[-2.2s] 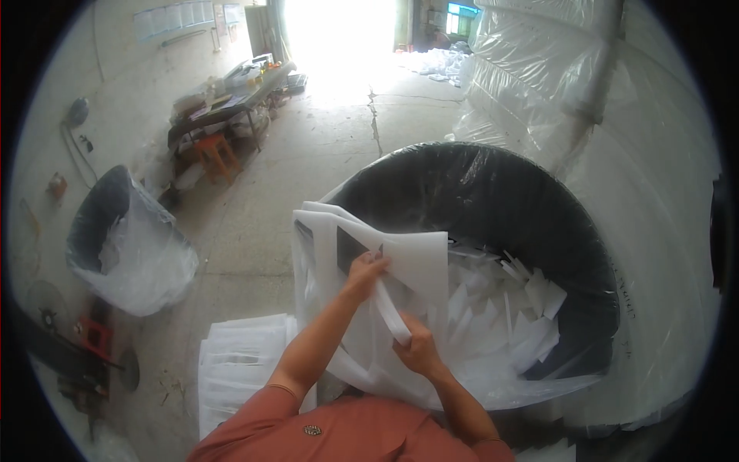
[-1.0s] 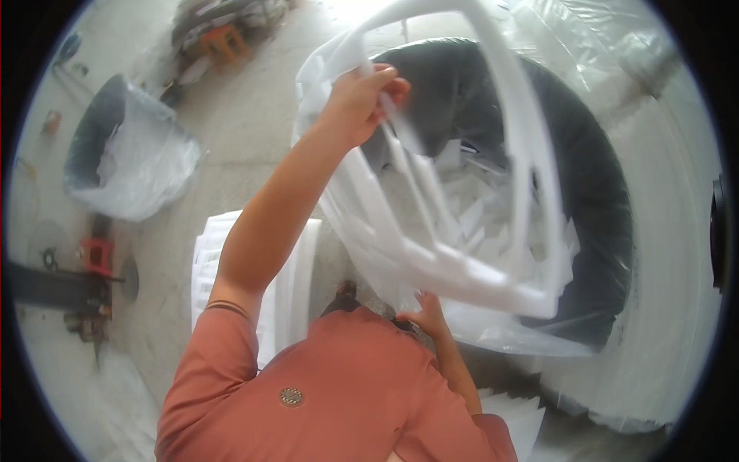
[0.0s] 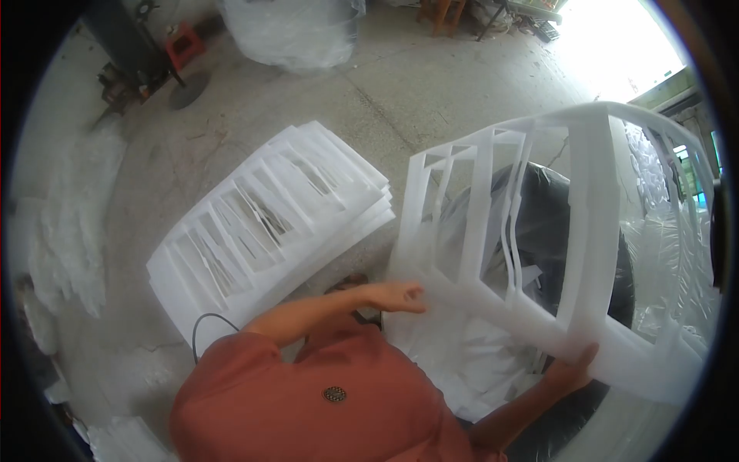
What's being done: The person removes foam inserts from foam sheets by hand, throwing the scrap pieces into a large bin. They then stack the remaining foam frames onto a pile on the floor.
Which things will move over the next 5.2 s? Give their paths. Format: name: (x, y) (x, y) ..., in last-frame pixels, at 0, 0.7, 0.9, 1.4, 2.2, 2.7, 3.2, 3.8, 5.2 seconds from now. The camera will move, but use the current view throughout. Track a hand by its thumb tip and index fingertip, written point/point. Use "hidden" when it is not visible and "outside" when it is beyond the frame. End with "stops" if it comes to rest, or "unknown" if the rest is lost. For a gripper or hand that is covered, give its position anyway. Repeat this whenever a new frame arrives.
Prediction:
white die-cut foam sheets: (543, 237) (216, 188) (211, 201) (247, 242) (268, 238) stops
white die-cut foam sheets: hidden hidden hidden hidden outside outside outside outside (490, 256)
left hand: (424, 312)/(422, 293) (227, 306)/(222, 291) (197, 311)/(194, 304) (207, 331)/(210, 332) (376, 260)/(380, 250) (388, 373)/(395, 367) (381, 407)/(388, 401) (363, 441)/(370, 433) (385, 254)/(403, 249)
right hand: (586, 343)/(602, 343) (270, 312)/(241, 298) (299, 317)/(274, 292) (374, 299)/(378, 278) (400, 359)/(410, 356) (322, 456)/(323, 450) outside outside (465, 366)/(452, 343)

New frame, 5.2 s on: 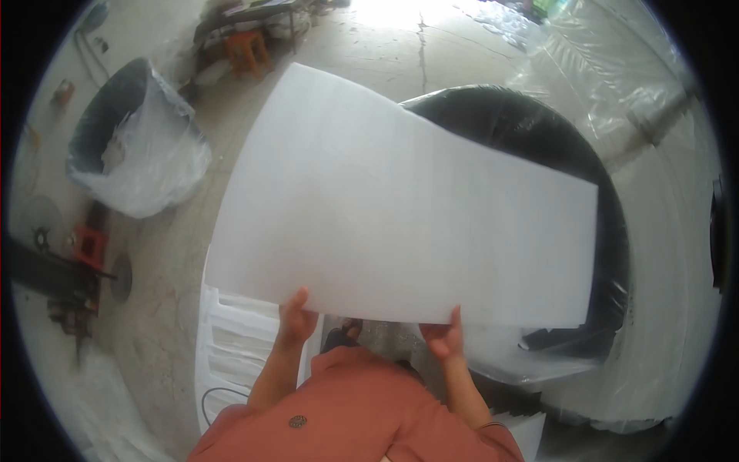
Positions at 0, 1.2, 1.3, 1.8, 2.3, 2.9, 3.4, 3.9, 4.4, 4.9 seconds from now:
white die-cut foam sheets: (398, 214) (464, 284) (464, 289) (502, 298) (526, 292) (535, 292) (533, 284) (514, 288) (474, 249) (443, 237)
white foam insert: hidden (417, 279) (415, 283) (547, 266) hidden hidden hidden hidden hidden hidden
white foam insert: hidden hidden hidden hidden (474, 254) (512, 213) hidden hidden hidden hidden
left hand: (300, 287)/(314, 272) (400, 307)/(353, 254) (408, 274)/(360, 232) (412, 269)/(401, 230) (453, 279)/(441, 233) (459, 299)/(460, 256) (444, 299)/(442, 259) (419, 299)/(409, 253) (277, 243)/(258, 196) (404, 290)/(390, 278)
right hand: (458, 306)/(432, 299) (423, 306)/(430, 280) (421, 310)/(429, 284) (541, 288)/(534, 279) (466, 276)/(471, 261) (494, 231)/(519, 215) (531, 262)/(528, 259) (515, 255)/(509, 239) (490, 307)/(470, 296) (493, 304)/(480, 294)

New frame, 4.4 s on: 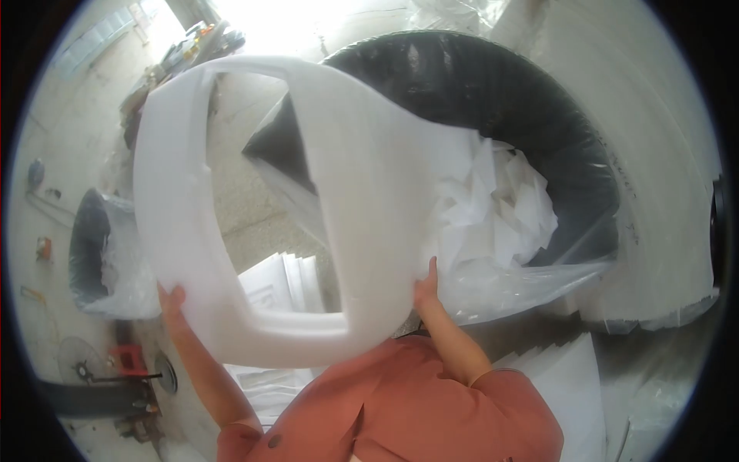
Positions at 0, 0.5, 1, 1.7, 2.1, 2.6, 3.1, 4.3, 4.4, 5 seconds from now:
white die-cut foam sheets: (358, 214) (351, 214) (336, 235) (318, 255) (330, 234) (334, 240) (348, 225) (384, 229) (380, 233) (354, 239)
white foam insert: hidden hidden (324, 277) (371, 223) hidden hidden hidden hidden hidden hidden
white foam insert: hidden hidden hidden hidden (316, 242) (388, 209) hidden hidden hidden hidden
white foam insert: hidden hidden hidden hidden hidden hidden hidden (465, 191) (510, 186) hidden
left hand: (181, 288)/(166, 263) (322, 281)/(317, 274) (326, 303)/(319, 276) (281, 258)/(278, 253) (301, 260)/(294, 245) (278, 232)/(284, 235) (296, 241)/(300, 236) (271, 263)/(273, 257) (268, 257)/(270, 247) (287, 254)/(253, 244)
right hand: (435, 257)/(412, 255) (438, 253)/(420, 249) (344, 322)/(338, 262) (367, 259)/(370, 248) (329, 276)/(339, 238) (396, 228)/(383, 224) (335, 253)/(327, 221) (475, 203)/(454, 192) (499, 210)/(476, 205) (421, 262)/(409, 260)

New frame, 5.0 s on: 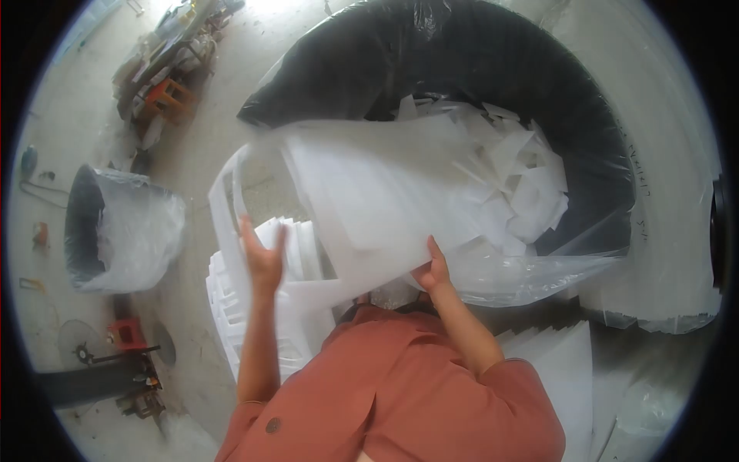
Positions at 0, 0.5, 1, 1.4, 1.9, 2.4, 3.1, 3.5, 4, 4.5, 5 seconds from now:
white die-cut foam sheets: (358, 208) (372, 202) (380, 202) (378, 205) (376, 202) (381, 180) (423, 190) (409, 176) (348, 161) (333, 188) (322, 202)
white foam insert: hidden hidden (373, 227) (487, 165) hidden hidden hidden hidden hidden hidden hidden
left hand: (284, 227)/(247, 216) (355, 243)/(353, 218) (334, 188)/(342, 190) (341, 195)/(339, 189) (343, 202)/(331, 183) (356, 224)/(344, 190) (392, 242)/(379, 200) (378, 234)/(364, 197) (282, 165)/(264, 133) (391, 238)/(378, 213) (348, 226)/(337, 217)
right hand: (430, 236)/(416, 233) (419, 294)/(414, 282) (390, 249)/(386, 226) (439, 196)/(454, 180) (451, 215)/(443, 204) (382, 202)/(382, 171) (388, 181)/(422, 141) (465, 191)/(453, 180) (457, 227)/(434, 223) (455, 242)/(434, 233) (396, 272)/(407, 265)

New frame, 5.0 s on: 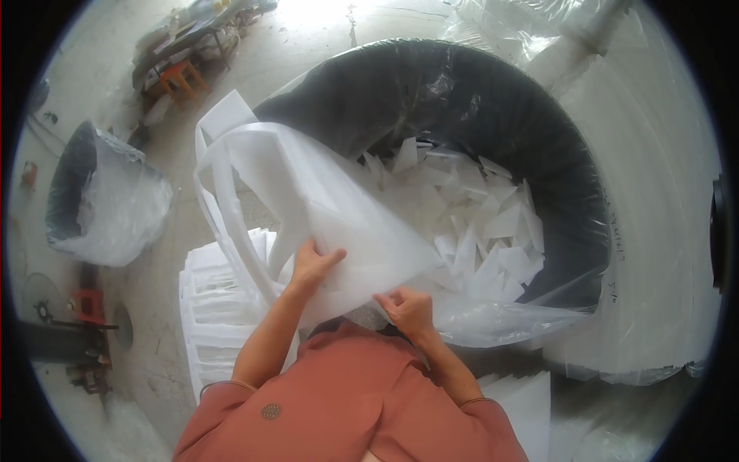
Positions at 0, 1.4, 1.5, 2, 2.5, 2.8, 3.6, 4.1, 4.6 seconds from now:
white die-cut foam sheets: (323, 225) (326, 233) (328, 228) (332, 231) (336, 228) (343, 239) (382, 242) (342, 219) (363, 236)
white foam insert: hidden (359, 233) (357, 224) (434, 199) hidden hidden hidden hidden hidden
white foam insert: hidden hidden hidden hidden (373, 197) (424, 199) hidden hidden hidden
left hand: (344, 253)/(333, 242) (334, 231)/(336, 217) (338, 230)/(340, 217) (318, 209)/(318, 199) (338, 240)/(352, 224) (328, 223)/(331, 208) (344, 215)/(341, 195) (267, 175)/(237, 155) (348, 256)/(348, 249)
right hand: (380, 302)/(390, 298) (363, 265)/(390, 222) (362, 256)/(371, 220) (401, 227)/(440, 198) (377, 227)/(387, 195) (455, 247)/(460, 213) (502, 255)/(491, 260) (419, 271)/(404, 263) (419, 298)/(395, 295)

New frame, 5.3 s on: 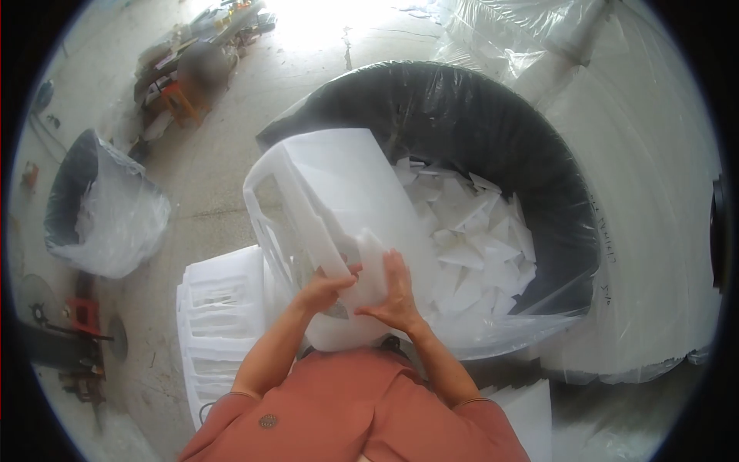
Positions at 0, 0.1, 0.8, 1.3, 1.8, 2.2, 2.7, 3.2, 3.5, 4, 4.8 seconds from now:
white die-cut foam sheets: (341, 231) (341, 233) (336, 227) (353, 226) (358, 215) (358, 223) (345, 237) (365, 241) (370, 223) (383, 242) (341, 262)
white foam insert: (369, 268) (371, 264) (402, 251) hidden hidden hidden hidden hidden hidden hidden hidden
white foam insert: hidden hidden hidden hidden (361, 270) (564, 224) hidden hidden hidden hidden hidden
white foam insert: hidden hidden hidden hidden hidden hidden hidden (414, 188) (536, 205) hidden hidden
left hand: (351, 279)/(353, 260) (346, 275)/(353, 259) (325, 227)/(324, 224) (351, 244)/(343, 223) (306, 187)/(307, 183) (335, 212)/(330, 209) (292, 205)/(290, 198) (312, 218)/(310, 211) (272, 167)/(277, 173) (384, 255)/(360, 233) (364, 300)/(362, 278)
right hand: (361, 306)/(388, 254) (361, 296)/(389, 249) (414, 271)/(418, 247) (388, 248)/(409, 206) (376, 278)/(366, 248) (403, 245)/(443, 201) (370, 290)/(368, 253) (395, 227)/(412, 195) (453, 233)/(454, 227) (442, 270)/(439, 265) (381, 302)/(388, 277)

